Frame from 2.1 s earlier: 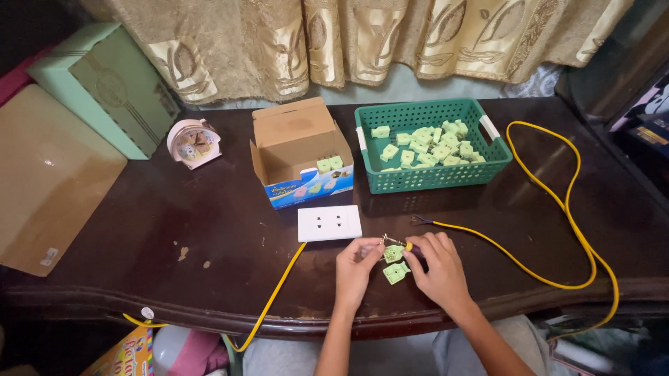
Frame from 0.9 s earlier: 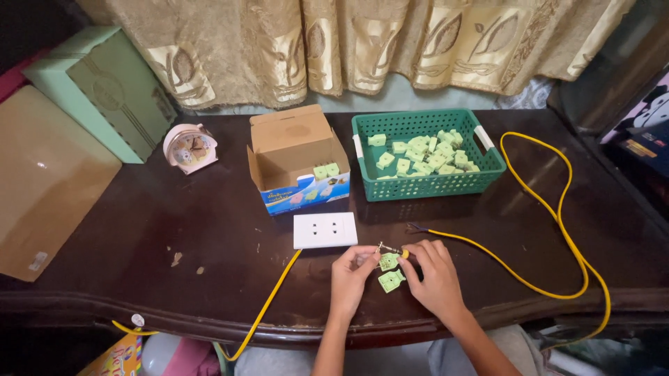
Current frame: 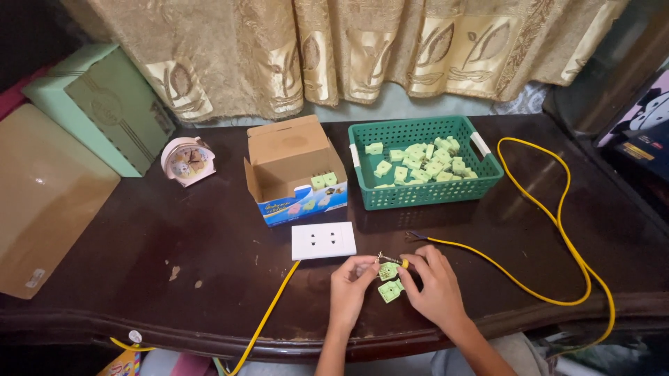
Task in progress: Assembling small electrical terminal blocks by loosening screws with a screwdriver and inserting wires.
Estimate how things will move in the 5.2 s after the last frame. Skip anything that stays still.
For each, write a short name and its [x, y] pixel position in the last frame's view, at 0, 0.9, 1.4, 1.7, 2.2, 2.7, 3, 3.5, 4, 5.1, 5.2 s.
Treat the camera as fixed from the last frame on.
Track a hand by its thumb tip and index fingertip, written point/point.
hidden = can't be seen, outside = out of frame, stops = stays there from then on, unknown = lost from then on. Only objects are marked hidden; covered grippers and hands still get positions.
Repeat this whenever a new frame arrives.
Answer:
metal plug pin: [378, 258] [379, 258] [380, 258] [379, 258] [379, 259] [380, 259] [380, 259] [379, 259] [376, 257] [366, 265] hidden
left hand: [378, 265]/[379, 262] [377, 266]/[379, 263] [378, 266]/[379, 263] [380, 268]/[379, 260] [380, 269]/[378, 259] [381, 269]/[379, 260] [381, 269]/[379, 260] [381, 269]/[379, 260] [376, 267]/[375, 258] [377, 280]/[374, 282] [376, 277]/[374, 280]

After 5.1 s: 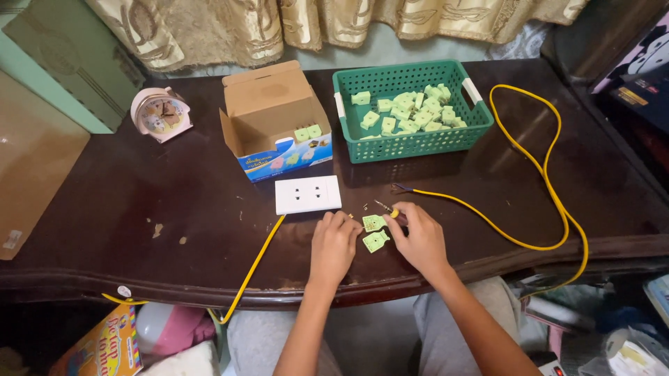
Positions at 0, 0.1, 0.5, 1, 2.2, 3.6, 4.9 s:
metal plug pin: [367, 227] [365, 223] [359, 206] [367, 206] stops
left hand: [362, 231]/[358, 233] [361, 228]/[358, 231] [358, 216]/[358, 212] [366, 216]/[362, 206] [367, 215]/[363, 207] [368, 220]/[365, 212] [368, 222]/[365, 213]

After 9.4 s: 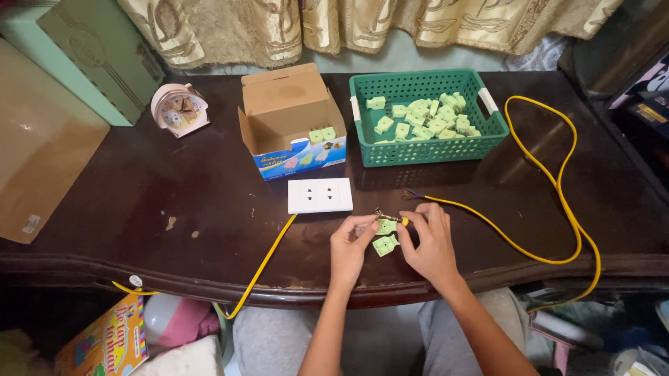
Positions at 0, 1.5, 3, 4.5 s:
yellow and maroon screwdriver: [405, 221] [405, 221] [455, 188] [464, 192]
left hand: [380, 226]/[378, 217] [380, 226]/[378, 217] [375, 223]/[374, 214] [367, 220]/[359, 205]
right hand: [399, 226]/[403, 218] [399, 225]/[403, 215] [447, 191]/[457, 184] [407, 219]/[408, 216]

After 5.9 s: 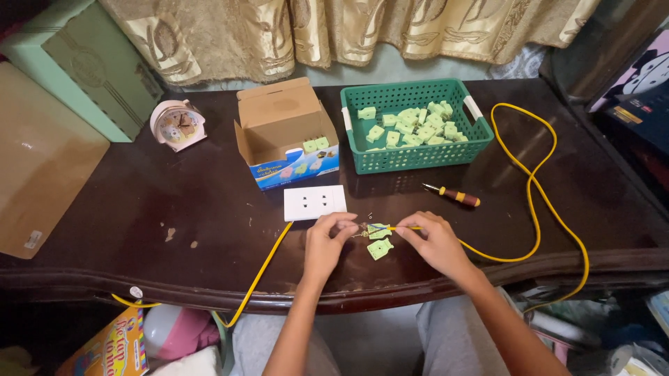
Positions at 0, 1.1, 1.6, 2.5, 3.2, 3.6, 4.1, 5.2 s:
metal plug pin: [361, 231] [368, 229] [369, 230] [369, 231] [368, 231] hidden hidden [375, 212]
light green plug base half: [378, 231] [378, 231] [378, 231] [378, 231] [378, 231] [378, 231] [382, 232] [387, 220]
light green plug cover half: [379, 249] [379, 249] [379, 249] [379, 249] [380, 245] [384, 238] [382, 230] [387, 217]
left hand: [356, 229]/[354, 220] [362, 225]/[367, 225] [362, 230]/[370, 231] [364, 237]/[367, 238] [376, 253]/[379, 244] [383, 250]/[383, 235] [379, 240]/[379, 229] [372, 234]/[366, 237]
right hand: [400, 231]/[399, 230] [404, 232]/[405, 231] [406, 231]/[407, 231] [406, 232]/[407, 231] [405, 231]/[406, 231] [405, 232]/[406, 232] [405, 233]/[406, 232] [388, 223]/[393, 219]

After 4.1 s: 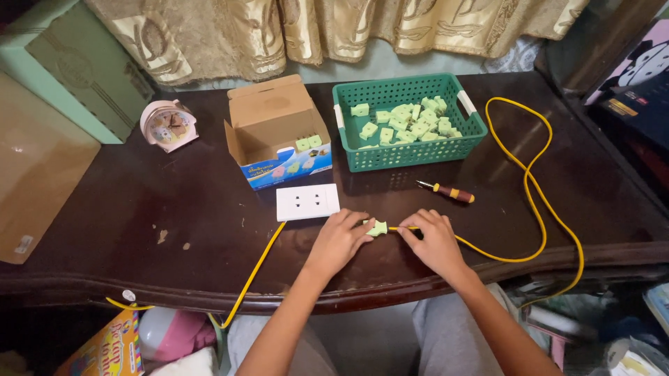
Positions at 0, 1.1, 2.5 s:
metal plug pin: hidden [369, 210] [356, 204]
light green plug base half: [376, 230] [381, 218] [367, 218]
light green plug cover half: [376, 228] [381, 215] [365, 215]
left hand: [374, 238]/[374, 227] [367, 233]/[360, 235] [365, 213]/[356, 210]
right hand: [400, 231]/[401, 230] [382, 222]/[388, 217] [374, 219]/[365, 216]

